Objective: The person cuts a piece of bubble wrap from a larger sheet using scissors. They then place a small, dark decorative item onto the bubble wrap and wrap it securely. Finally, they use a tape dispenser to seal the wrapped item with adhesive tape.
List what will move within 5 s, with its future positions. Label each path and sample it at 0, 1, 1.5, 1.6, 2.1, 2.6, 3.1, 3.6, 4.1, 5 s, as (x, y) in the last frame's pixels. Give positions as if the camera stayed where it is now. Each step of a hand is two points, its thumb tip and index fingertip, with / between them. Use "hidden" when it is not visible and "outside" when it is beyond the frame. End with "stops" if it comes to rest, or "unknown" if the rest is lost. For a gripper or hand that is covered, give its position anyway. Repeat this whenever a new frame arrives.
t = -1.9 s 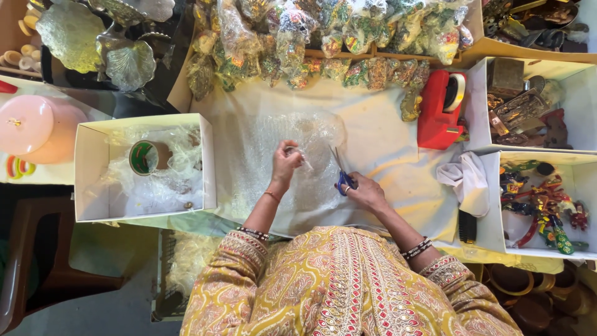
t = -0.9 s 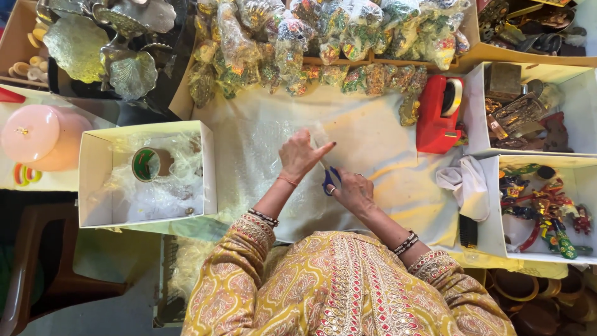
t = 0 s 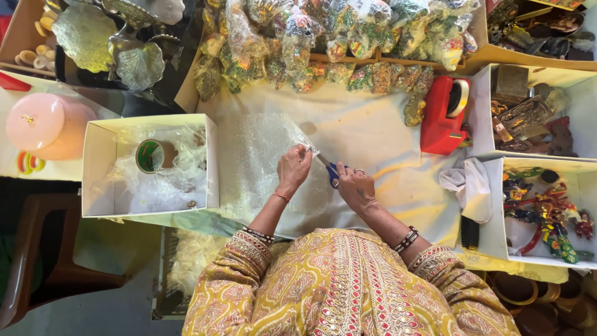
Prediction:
blue-handled scissors: (328, 166) (324, 172) (327, 166) (327, 162) (332, 167) (330, 172) (330, 173) (330, 172) (400, 168) (416, 177)
bubble wrap sheet: (275, 163) (270, 163) (276, 166) (277, 167) (280, 172) (280, 172) (280, 172) (280, 172) (283, 166) (301, 167)
small bubble wrap scrap: hidden (309, 151) (318, 161) (320, 164) (307, 173) (236, 145) hidden hidden hidden hidden
left hand: (310, 151)/(306, 153) (313, 160)/(316, 160) (320, 168)/(320, 170) (321, 170)/(320, 173) (307, 179)/(306, 181) (242, 153)/(238, 152) (189, 140)/(172, 133) (267, 162)/(266, 153) (315, 192)/(310, 163) (339, 194)/(337, 165)
right hand: (334, 182)/(339, 164) (329, 184)/(337, 162) (332, 178)/(337, 159) (333, 177)/(338, 160) (332, 183)/(342, 166) (333, 191)/(342, 171) (332, 192)/(342, 172) (335, 189)/(342, 169) (395, 184)/(409, 168) (341, 191)/(338, 166)

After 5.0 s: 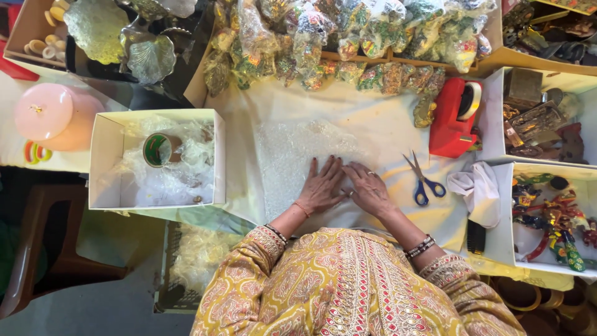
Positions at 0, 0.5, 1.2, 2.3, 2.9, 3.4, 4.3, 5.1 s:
bubble wrap sheet: (308, 166) (314, 169) (321, 167) (312, 163) (315, 177) (319, 185) (314, 180) (317, 172)
small dark decorative box: hidden hidden hidden (526, 0) (522, 6) (520, 5) (530, 85) (365, 162)
left hand: (344, 195)/(343, 165) (306, 172)/(300, 145) (308, 184)/(305, 177) (336, 185)/(329, 162) (343, 187)/(335, 172) (346, 190)/(336, 185) (338, 193)/(331, 171) (338, 196)/(336, 180)
right hand: (346, 192)/(344, 166) (348, 203)/(350, 171) (347, 202)/(349, 171) (426, 134)/(427, 127) (503, 31)/(530, 24) (508, 20)/(538, 26) (554, 91)/(542, 86) (364, 183)/(374, 155)

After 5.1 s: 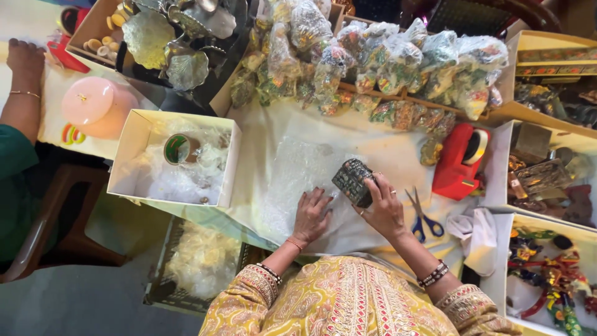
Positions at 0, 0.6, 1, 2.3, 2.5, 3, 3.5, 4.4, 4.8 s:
bubble wrap sheet: (312, 187) (313, 195) (314, 195) (331, 194) (333, 193) (333, 193) (334, 191) (331, 178) (339, 176)
small dark decorative box: (356, 182) (346, 198) (342, 199) (332, 190) (332, 190) (336, 189) (346, 188) stops
left hand: (331, 214)/(331, 198) (329, 247)/(333, 222) (327, 249)/(335, 231) (315, 246)/(323, 238) (316, 241)/(324, 233) (317, 242)/(322, 236) (314, 248)/(325, 236) (336, 215)/(332, 212) (345, 180)/(344, 176)
right hand: (356, 204)/(369, 178) (353, 225)/(356, 207) (340, 219)/(359, 191) (338, 209)/(341, 179) (338, 208)/(341, 178) (341, 208)/(342, 178) (351, 205)/(349, 175) stops

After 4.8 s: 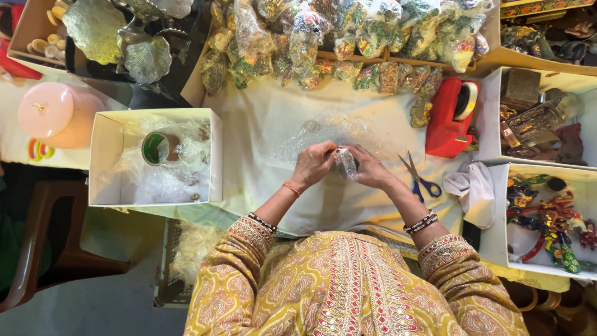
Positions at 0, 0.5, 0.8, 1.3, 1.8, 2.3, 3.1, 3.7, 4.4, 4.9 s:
left hand: (338, 152)/(335, 149) (335, 140)/(334, 141) (325, 145)/(326, 135) (326, 125)/(320, 111) (338, 133)/(337, 129) (337, 155)/(338, 154) (332, 172)/(338, 164) (334, 165)/(342, 158) (329, 162)/(339, 153) (324, 165)/(335, 156)
right hand: (346, 174)/(341, 147) (341, 163)/(338, 151) (340, 164)/(338, 149) (340, 167)/(339, 149) (341, 167)/(340, 149) (341, 168)/(348, 142) (348, 161)/(347, 151) (348, 161)/(357, 137) unknown

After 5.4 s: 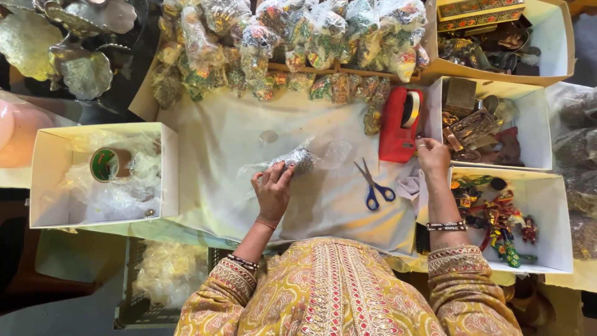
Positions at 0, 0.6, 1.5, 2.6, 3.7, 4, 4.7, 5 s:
right hand: (419, 138)/(422, 140) (408, 136)/(408, 137) (404, 152)/(407, 151) (403, 152)/(405, 154) (326, 172)/(325, 171) (300, 170)/(300, 171) (301, 172)/(312, 177) (301, 174)/(314, 178)

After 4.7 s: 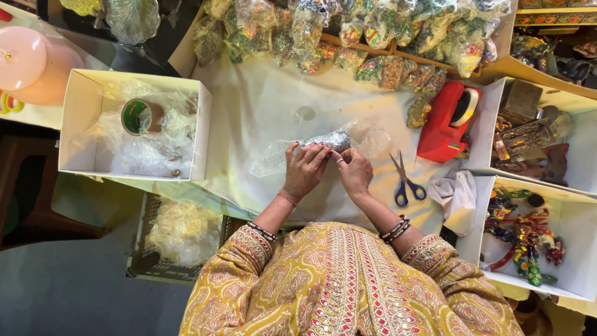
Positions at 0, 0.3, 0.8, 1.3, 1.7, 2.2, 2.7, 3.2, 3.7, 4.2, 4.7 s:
left hand: (326, 158)/(328, 147) (325, 158)/(328, 146) (322, 158)/(326, 144) (293, 175)/(289, 173) (276, 148)/(268, 155) (266, 151)/(246, 139) (309, 156)/(305, 159) (312, 188)/(318, 171) (331, 184)/(348, 171) (329, 185)/(343, 175) (329, 181)/(344, 168)
right hand: (332, 153)/(342, 160) (332, 154)/(344, 161) (340, 161)/(345, 154) (332, 162)/(325, 150) (330, 164)/(325, 153) (334, 163)/(332, 155) (339, 166)/(341, 152) (364, 170)/(362, 167) (342, 204)/(345, 196) (352, 203)/(336, 186) (350, 199)/(336, 185)

